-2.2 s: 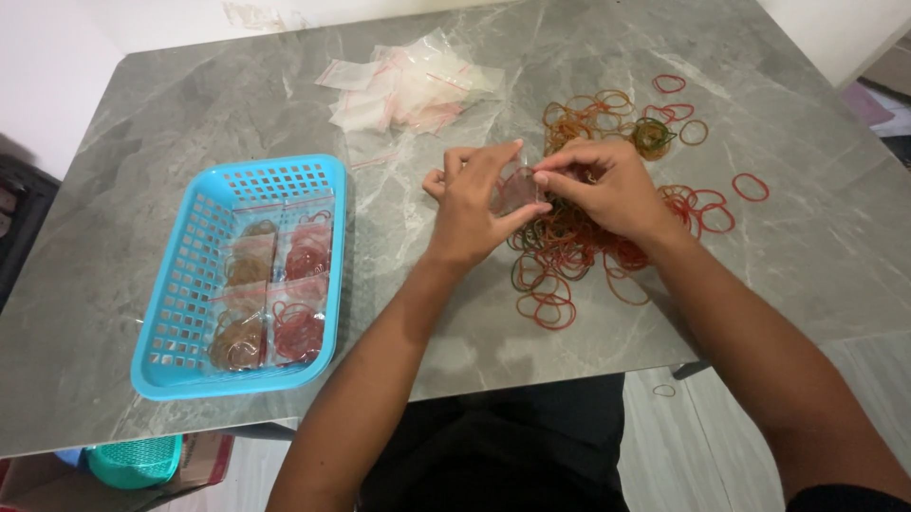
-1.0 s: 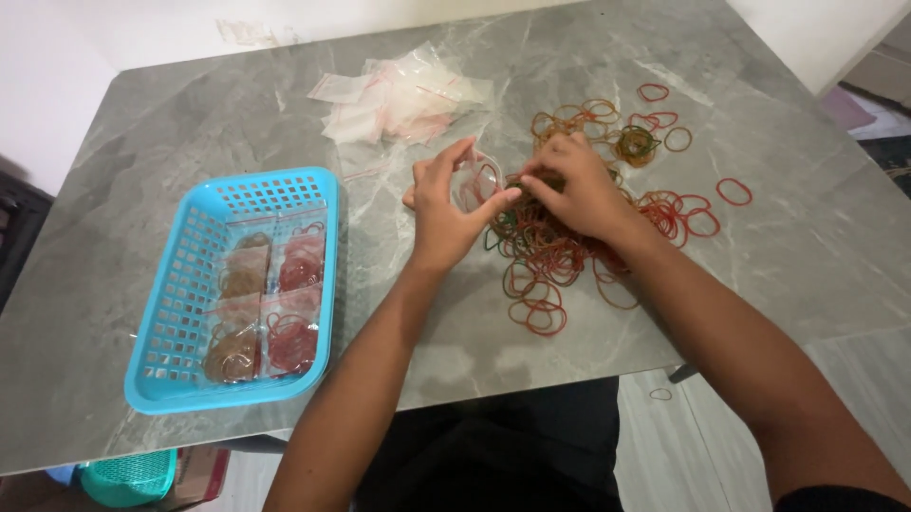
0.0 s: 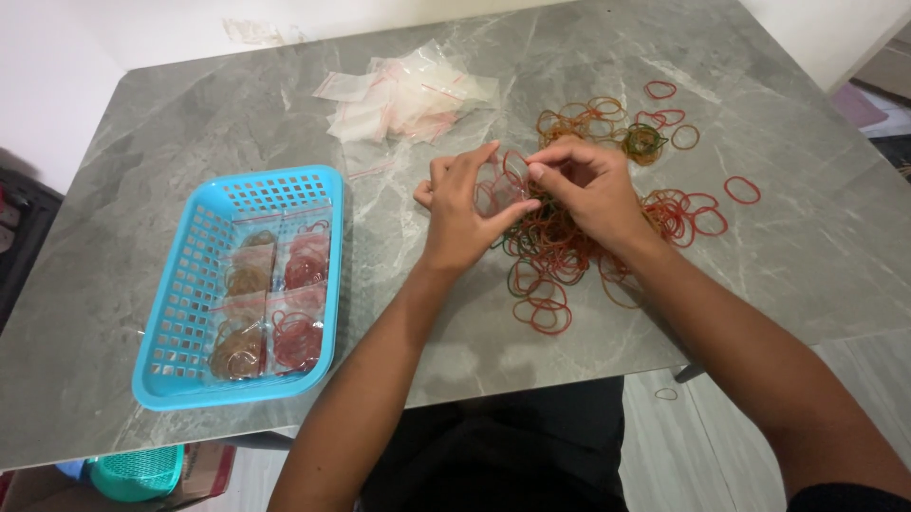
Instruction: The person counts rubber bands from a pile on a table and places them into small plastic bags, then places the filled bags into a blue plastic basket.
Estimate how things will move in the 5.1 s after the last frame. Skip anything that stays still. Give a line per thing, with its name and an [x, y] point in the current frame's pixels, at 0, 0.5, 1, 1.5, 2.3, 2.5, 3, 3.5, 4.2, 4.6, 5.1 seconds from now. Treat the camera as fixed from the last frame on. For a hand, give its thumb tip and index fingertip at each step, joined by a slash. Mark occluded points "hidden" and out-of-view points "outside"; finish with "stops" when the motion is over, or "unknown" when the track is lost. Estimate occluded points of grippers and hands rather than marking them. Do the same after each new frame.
small clear zip bag of red rubber bands: [501, 189] [493, 185] [486, 180] [489, 181] [509, 192] [511, 190] [510, 196] [503, 188] [502, 188] [489, 179] [483, 183]
left hand: [535, 210]/[496, 145] [531, 205]/[486, 144] [527, 203]/[480, 143] [529, 204]/[483, 143] [536, 218]/[509, 152] [534, 217]/[508, 150] [544, 222]/[513, 153] [535, 212]/[495, 150] [534, 213]/[496, 152] [525, 202]/[479, 144] [523, 202]/[476, 152]
right hand: [528, 168]/[528, 159] [537, 160]/[536, 163] [528, 209]/[534, 205] [540, 174]/[541, 165] [539, 174]/[542, 162] [535, 172]/[539, 160] [528, 179]/[535, 174] [542, 156]/[544, 175] [549, 159]/[549, 174] [551, 164]/[549, 160] [573, 164]/[566, 165]

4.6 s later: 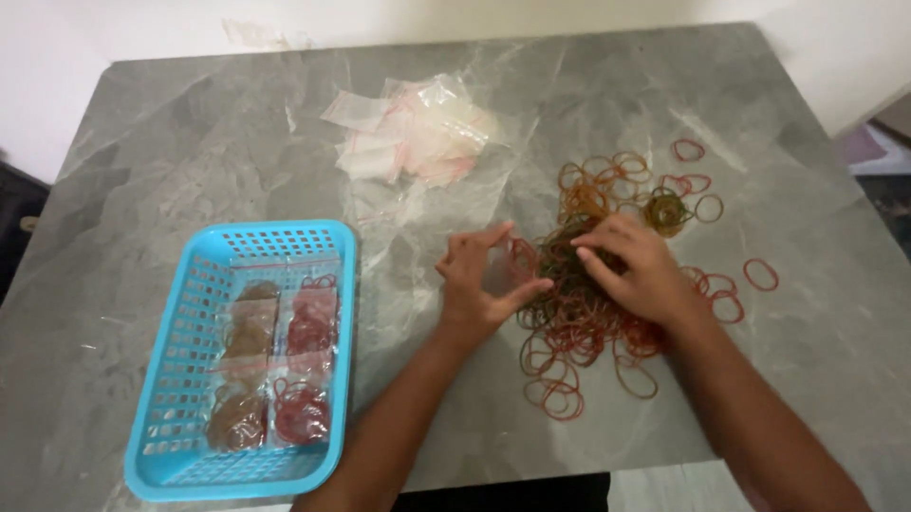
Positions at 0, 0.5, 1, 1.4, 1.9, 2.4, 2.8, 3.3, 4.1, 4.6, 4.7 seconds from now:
small clear zip bag of red rubber bands: [515, 262] [508, 262] [502, 261] [495, 260] [498, 262] [508, 270] [533, 289] [537, 288] [539, 290] [526, 278] [521, 276]
left hand: [551, 290]/[509, 224] [548, 288]/[503, 229] [543, 282]/[496, 226] [538, 279]/[489, 224] [541, 282]/[495, 226] [547, 294]/[510, 229] [568, 315]/[545, 248] [564, 317]/[552, 254] [558, 309]/[556, 257] [563, 304]/[532, 241] [558, 301]/[524, 240]
right hand: [580, 248]/[578, 242] [600, 243]/[592, 242] [564, 279]/[565, 269] [537, 297]/[550, 288] [538, 285]/[552, 291] [579, 257]/[588, 263] [576, 268]/[584, 272] [557, 294]/[564, 292] [572, 307]/[555, 322] [602, 274]/[569, 258] [574, 271]/[569, 260]

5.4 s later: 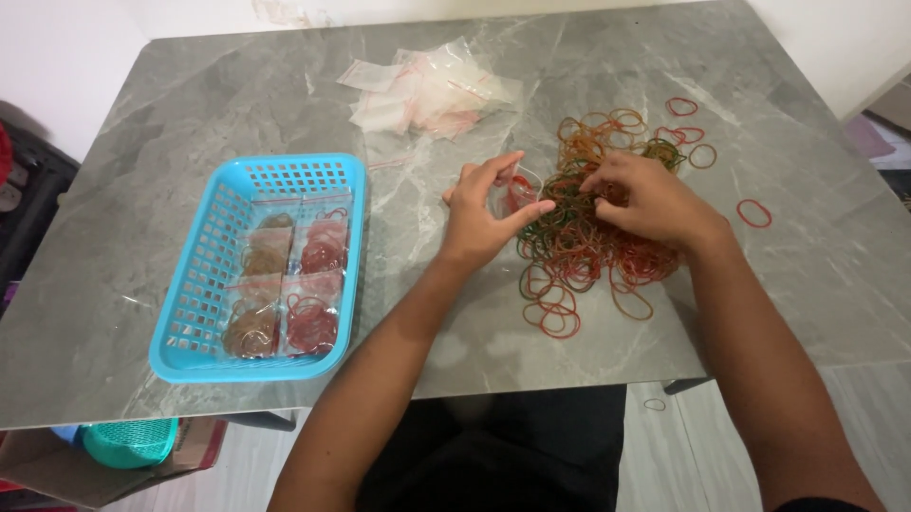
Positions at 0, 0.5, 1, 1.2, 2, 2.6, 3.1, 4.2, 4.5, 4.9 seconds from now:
small clear zip bag of red rubber bands: [515, 192] [516, 194] [517, 195] [518, 196] [521, 197] [535, 203] [530, 201] [518, 193] [519, 193] [544, 212]
red rubber band: hidden hidden hidden hidden [571, 187] [553, 189] [543, 180] hidden hidden hidden
red rubber band: hidden hidden hidden hidden hidden hidden hidden hidden [570, 200] [590, 183]
left hand: [551, 214]/[520, 158] [551, 214]/[521, 158] [552, 215]/[522, 159] [556, 217]/[526, 158] [556, 220]/[529, 162] [564, 230]/[538, 166] [562, 228]/[532, 162] [552, 217]/[521, 159] [553, 217]/[521, 158] [567, 242]/[557, 182]
right hand: [594, 205]/[587, 191] [588, 210]/[593, 205] [584, 184]/[583, 174] [583, 180]/[582, 174] [580, 186]/[583, 180] [567, 181]/[568, 176] [558, 190]/[558, 185] [588, 225]/[590, 222] [583, 200]/[584, 192] [595, 173]/[596, 162]

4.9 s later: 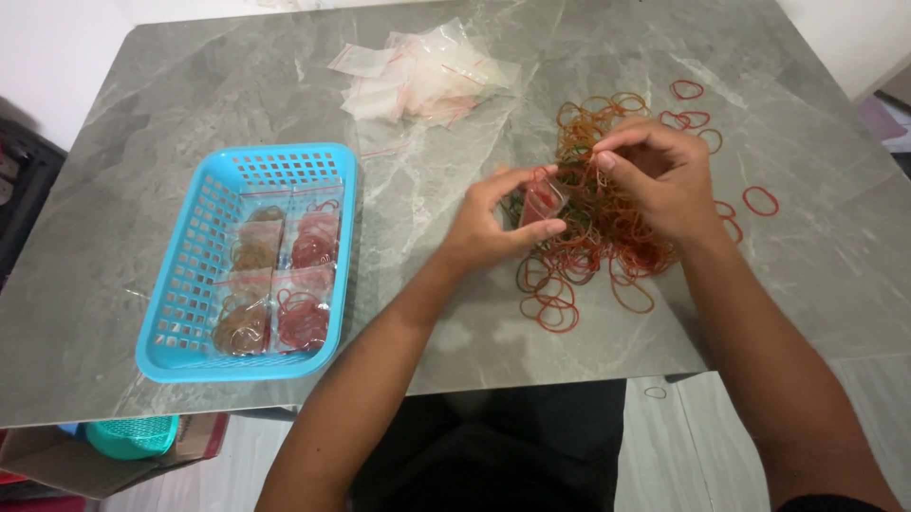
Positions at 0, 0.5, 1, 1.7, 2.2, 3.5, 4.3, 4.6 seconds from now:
small clear zip bag of red rubber bands: [541, 202] [551, 215] [551, 213] [549, 210] [517, 185] [517, 187] [529, 198] [533, 201]
red rubber band: [589, 171] [563, 187] [558, 185] hidden hidden hidden hidden hidden
red rubber band: hidden hidden hidden hidden hidden [543, 246] [562, 172] [556, 178]
left hand: [565, 233]/[555, 170] [569, 246]/[566, 187] [570, 245]/[567, 187] [570, 240]/[563, 186] [539, 212]/[530, 154] [539, 209]/[530, 153] [551, 224]/[544, 169] [554, 229]/[549, 173]
right hand: [594, 161]/[596, 148] [573, 172]/[576, 163] [570, 178]/[570, 168] [587, 173]/[556, 158] [555, 249]/[556, 241] [551, 247]/[552, 247] [575, 172]/[578, 166] [568, 181]/[572, 175]

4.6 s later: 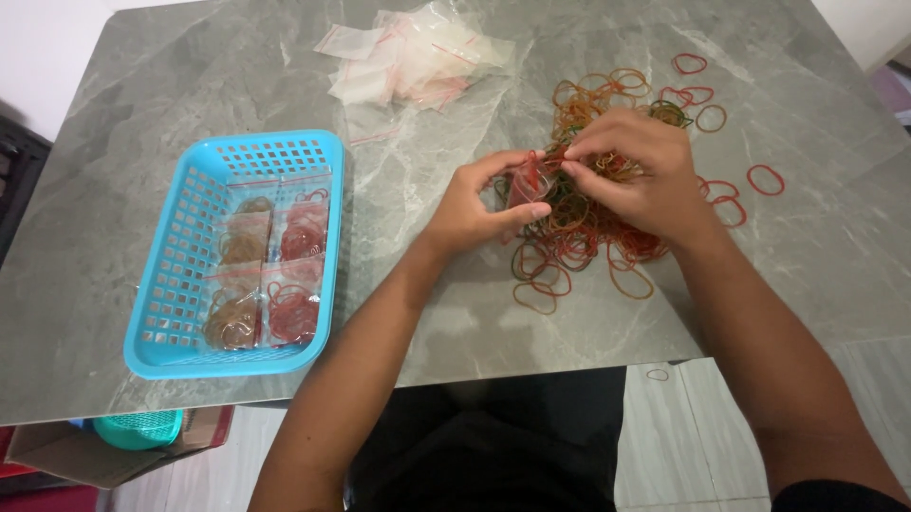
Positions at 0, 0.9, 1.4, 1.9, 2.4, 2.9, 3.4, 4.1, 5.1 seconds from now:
small clear zip bag of red rubber bands: [527, 185] [532, 194] [532, 195] [532, 194] [526, 194] [525, 208] [525, 195] stops
left hand: [548, 214]/[544, 155] [555, 227]/[551, 171] [555, 225]/[550, 172] [556, 226]/[551, 174] [548, 217]/[548, 165] [558, 232]/[560, 175] [557, 219]/[552, 156] [544, 211]/[543, 154] [555, 217]/[547, 155]
right hand: [562, 163]/[566, 157] [553, 180]/[553, 179] [546, 191]/[546, 189] [552, 182]/[541, 188] [555, 197]/[523, 203] [547, 201]/[539, 238] [553, 187]/[532, 193] [542, 200]/[517, 188] [588, 163]/[555, 164]

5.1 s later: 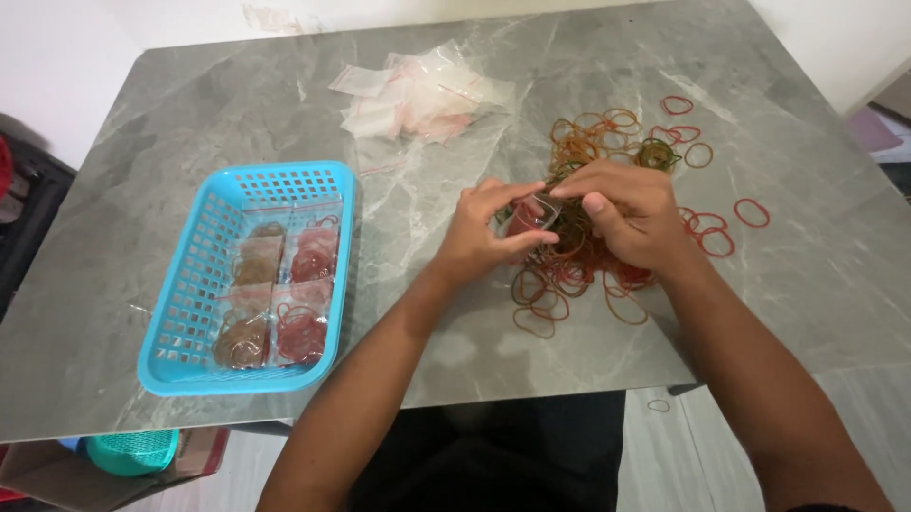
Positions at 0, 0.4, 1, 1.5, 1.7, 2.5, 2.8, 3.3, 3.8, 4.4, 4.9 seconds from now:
left hand: [554, 243]/[547, 186] [553, 247]/[544, 184] [545, 237]/[545, 183] [546, 241]/[546, 193] [547, 241]/[548, 196] [551, 248]/[550, 198] [554, 251]/[553, 197] [544, 239]/[541, 181] [548, 238]/[531, 161] [546, 223]/[542, 198] [552, 230]/[547, 195]
right hand: [584, 194]/[554, 194] [577, 210]/[541, 210] [564, 219]/[524, 214] [544, 223]/[509, 224] [539, 221]/[512, 238] [536, 220]/[504, 247] [532, 228]/[498, 251] [525, 230]/[511, 232] [545, 209]/[535, 220] [546, 209]/[539, 216] [553, 198]/[543, 200]

